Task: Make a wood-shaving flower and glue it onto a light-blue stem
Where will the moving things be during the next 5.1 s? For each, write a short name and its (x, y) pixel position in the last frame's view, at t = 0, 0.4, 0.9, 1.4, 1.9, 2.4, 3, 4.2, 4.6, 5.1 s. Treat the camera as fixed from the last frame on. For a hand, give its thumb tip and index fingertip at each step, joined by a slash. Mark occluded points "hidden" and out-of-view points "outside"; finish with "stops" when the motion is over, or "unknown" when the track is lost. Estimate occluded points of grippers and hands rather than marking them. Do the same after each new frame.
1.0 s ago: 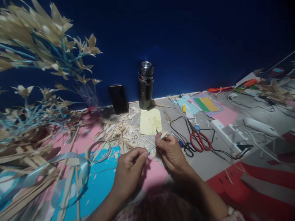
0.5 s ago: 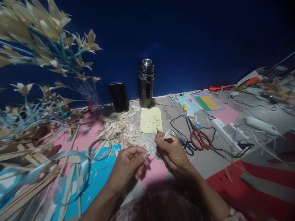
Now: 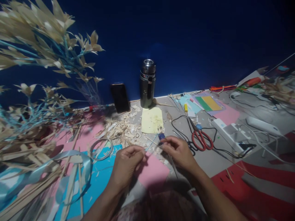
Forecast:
light-blue stem with wood-shaving flower: (154, 148) (146, 135) (141, 130) (144, 129) (146, 131) (146, 131) (146, 131) (160, 143) stops
blue hot glue gun: (163, 139) (166, 143) (170, 139) (162, 152) (163, 151) (162, 150) (161, 149) hidden (186, 144) (186, 144)
left hand: (146, 151)/(146, 156) (141, 145)/(140, 146) (135, 140)/(133, 142) (140, 140)/(138, 142) (141, 143)/(140, 144) (140, 143)/(139, 144) (141, 143)/(140, 144) (154, 154)/(149, 157) (154, 152)/(154, 158) (153, 154)/(156, 158)
right hand: (161, 146)/(161, 143) (177, 148)/(169, 138) (176, 145)/(168, 137) (163, 160)/(158, 153) (166, 160)/(161, 154) (166, 159)/(161, 153) (165, 156)/(162, 153) (162, 141)/(158, 140) (160, 140)/(165, 142) (158, 135)/(164, 143)

